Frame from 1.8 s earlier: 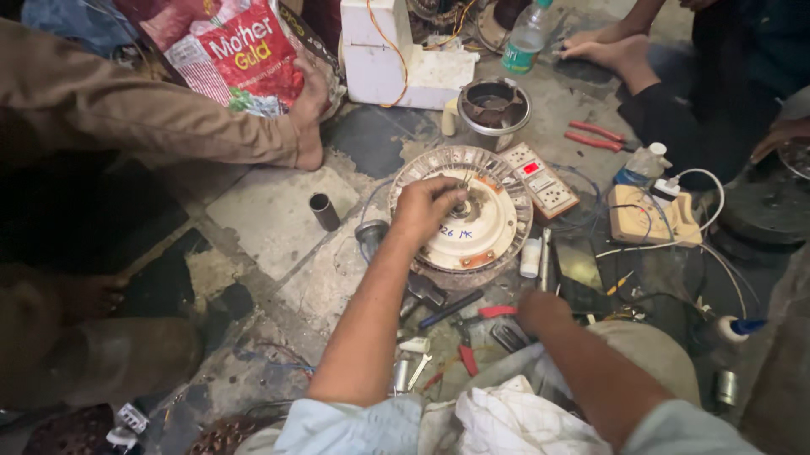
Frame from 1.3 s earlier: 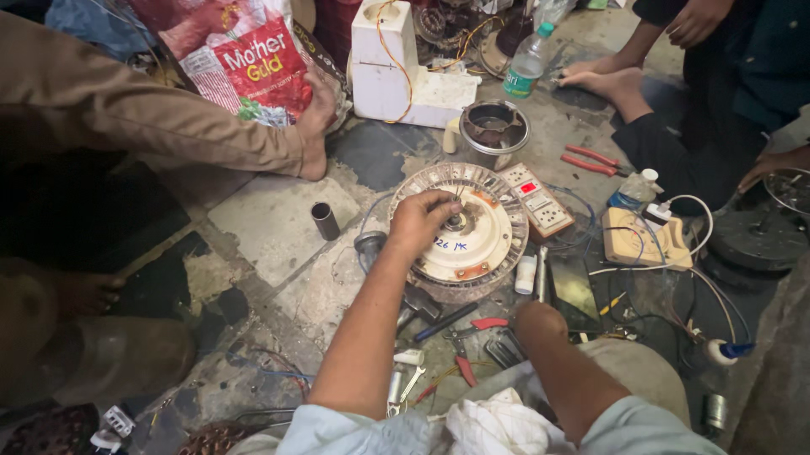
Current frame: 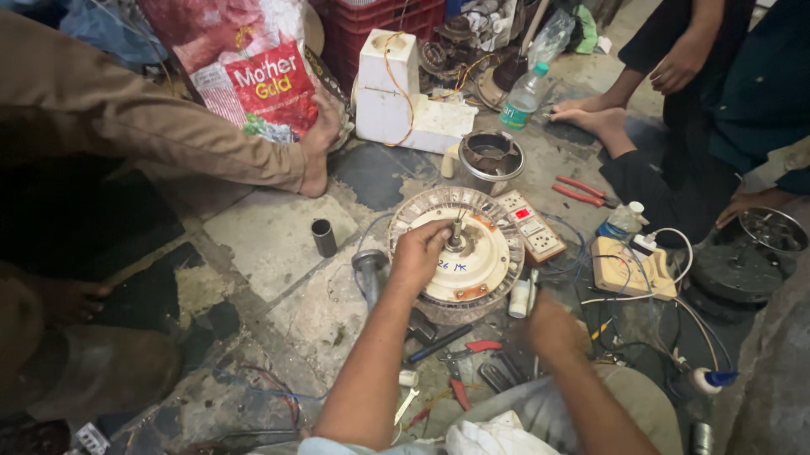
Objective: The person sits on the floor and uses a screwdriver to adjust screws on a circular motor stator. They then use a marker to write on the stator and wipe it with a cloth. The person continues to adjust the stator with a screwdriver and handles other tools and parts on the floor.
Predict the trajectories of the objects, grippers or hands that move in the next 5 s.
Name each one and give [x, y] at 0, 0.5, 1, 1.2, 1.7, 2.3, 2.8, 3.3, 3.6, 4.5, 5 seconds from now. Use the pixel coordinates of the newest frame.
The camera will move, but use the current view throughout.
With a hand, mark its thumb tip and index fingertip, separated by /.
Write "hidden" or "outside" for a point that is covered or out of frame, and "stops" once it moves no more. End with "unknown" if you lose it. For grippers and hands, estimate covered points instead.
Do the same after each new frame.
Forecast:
yellow-handled screwdriver: hidden hidden [412, 371] [440, 342] [534, 247] [506, 247] [492, 211] [492, 216] [497, 240] [474, 234] [526, 255]
left hand: [448, 235]/[451, 222] [450, 249]/[448, 225] [457, 249]/[450, 228] [459, 251]/[449, 228] [456, 251]/[448, 225] [455, 251]/[449, 227] [450, 251]/[450, 228] [445, 245]/[452, 225] [443, 245]/[450, 224] [451, 246]/[454, 224] [450, 240]/[451, 221]
right hand: [531, 318]/[545, 309] [504, 279]/[503, 274] [436, 372]/[429, 347] [435, 376]/[430, 369] [515, 252]/[512, 248] [490, 244]/[491, 236] [479, 211]/[481, 209] [479, 217]/[480, 221] [479, 245]/[478, 245] [469, 249]/[470, 259] [518, 258]/[517, 245]

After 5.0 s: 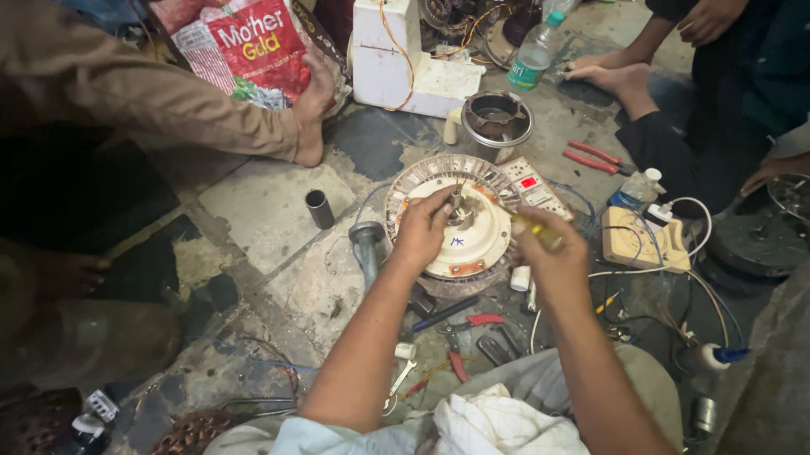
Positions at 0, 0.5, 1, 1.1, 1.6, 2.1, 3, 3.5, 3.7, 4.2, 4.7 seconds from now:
yellow-handled screwdriver: [529, 225] [466, 242] [462, 236] [460, 236] [458, 234] [467, 253] [480, 199] [483, 199] [500, 222] [467, 226] [471, 229]
right hand: [520, 228]/[521, 214] [471, 262]/[468, 238] [461, 255]/[463, 229] [460, 252]/[460, 233] [464, 237]/[454, 235] [472, 221]/[463, 222] [463, 207]/[462, 204] [472, 199]/[470, 200] [488, 197]/[486, 198] [472, 245]/[469, 225] [481, 235]/[468, 222]

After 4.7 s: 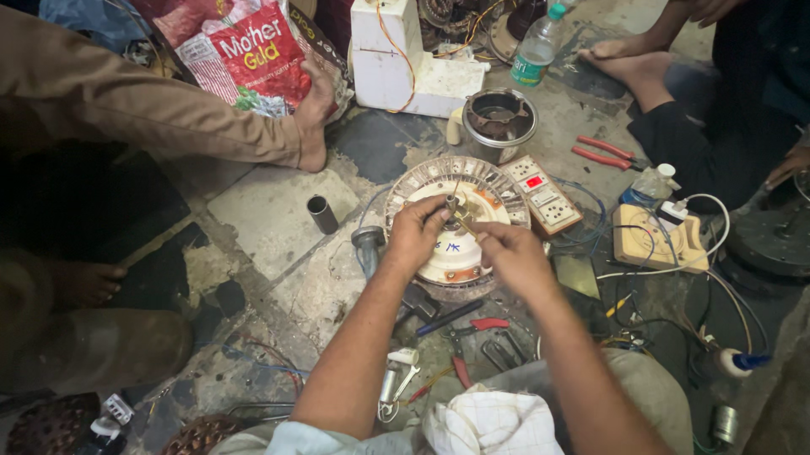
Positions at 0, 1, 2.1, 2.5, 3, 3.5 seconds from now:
yellow-handled screwdriver: [473, 231] [458, 240] [477, 243] [491, 219] [494, 205] [514, 229]
left hand: [448, 214]/[448, 198] [454, 215]/[455, 195] [456, 213]/[457, 193] [454, 212]/[453, 193] [456, 215]/[454, 195] [462, 225]/[450, 200]
right hand: [484, 238]/[471, 225] [465, 244]/[451, 247] [477, 219]/[468, 215] [475, 217]/[475, 202] [477, 208]/[477, 204] [503, 202]/[497, 204]

